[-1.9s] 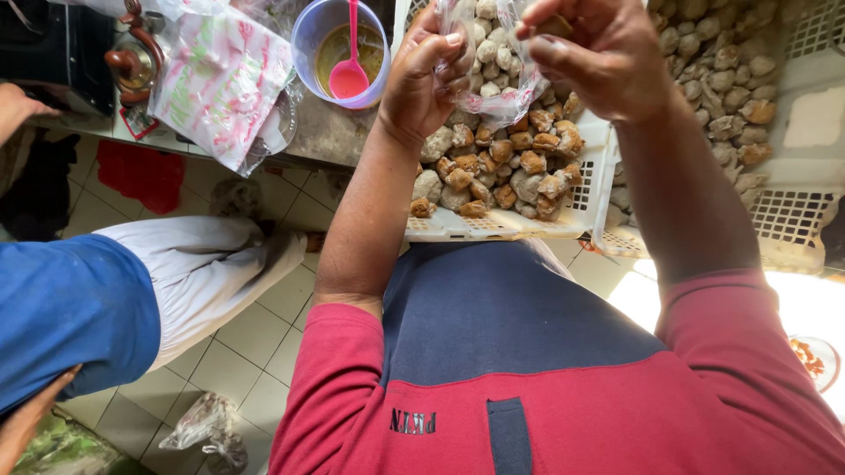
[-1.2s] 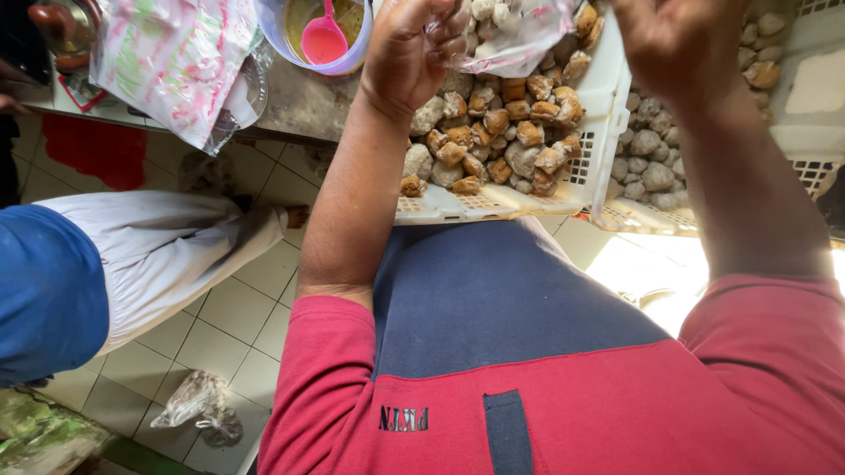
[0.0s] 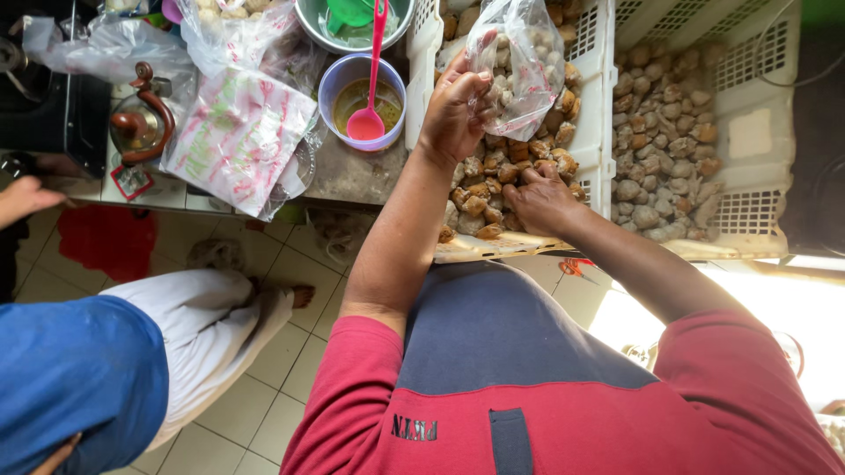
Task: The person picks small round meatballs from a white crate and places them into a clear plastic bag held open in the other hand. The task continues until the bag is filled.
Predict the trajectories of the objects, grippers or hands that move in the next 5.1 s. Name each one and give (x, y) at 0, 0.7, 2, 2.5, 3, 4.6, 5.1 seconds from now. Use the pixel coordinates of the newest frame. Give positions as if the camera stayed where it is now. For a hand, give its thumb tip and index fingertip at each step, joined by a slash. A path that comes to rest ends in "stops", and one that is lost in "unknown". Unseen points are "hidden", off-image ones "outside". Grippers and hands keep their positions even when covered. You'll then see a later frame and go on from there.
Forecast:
clear plastic bag of meatballs: (518, 69) (518, 59) hidden hidden (252, 121) (148, 79) (349, 74)
right hand: (523, 203)/(517, 199) (526, 195)/(507, 185) (616, 194)/(621, 187) (615, 192)/(622, 184) (621, 193)/(627, 189) (601, 203)/(610, 194) (603, 199)/(610, 187)

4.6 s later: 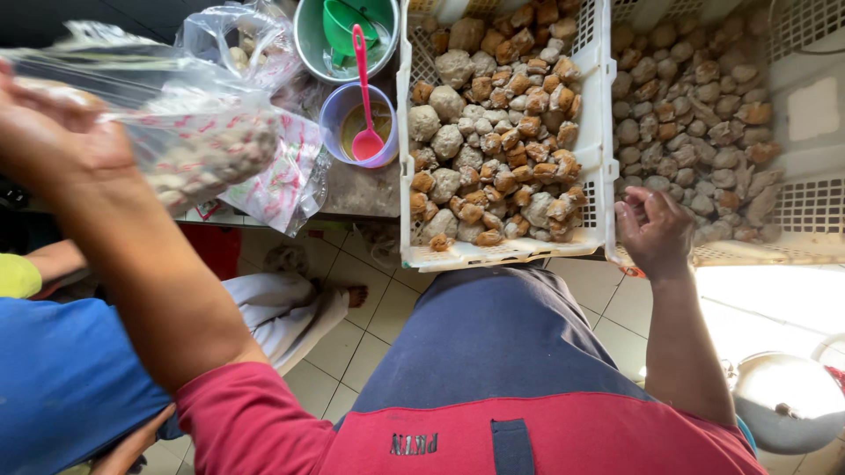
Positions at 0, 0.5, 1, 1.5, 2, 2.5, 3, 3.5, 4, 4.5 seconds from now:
clear plastic bag of meatballs: (185, 132) (340, 105) (496, 78) (484, 73) (480, 111) (478, 124) (485, 117) (484, 119) (485, 122) (461, 133)
brown fried tofu meatball: hidden hidden hidden hidden hidden hidden hidden hidden (498, 206) (474, 117)
right hand: (620, 204)/(630, 193) (619, 200)/(627, 186) (545, 100)/(555, 60) (466, 119)/(469, 121) (537, 167)/(541, 149) (504, 95)/(503, 99) (494, 193)/(497, 177) (513, 205)/(500, 195) (500, 202)/(498, 199) (475, 146)/(476, 117)

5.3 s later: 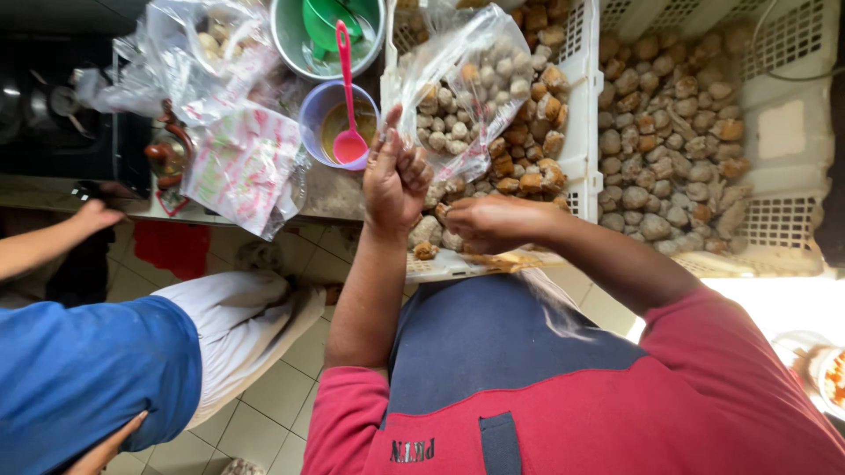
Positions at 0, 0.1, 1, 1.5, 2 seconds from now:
clear plastic bag of meatballs: (465, 95) (465, 91) (464, 105) (450, 118) (466, 104)
brown fried tofu meatball: (444, 212) (467, 204) (431, 150) hidden hidden
right hand: (473, 244)/(455, 232) (475, 222)/(461, 216) (529, 48)/(528, 45) (486, 104)/(488, 97) (526, 187)/(525, 163)

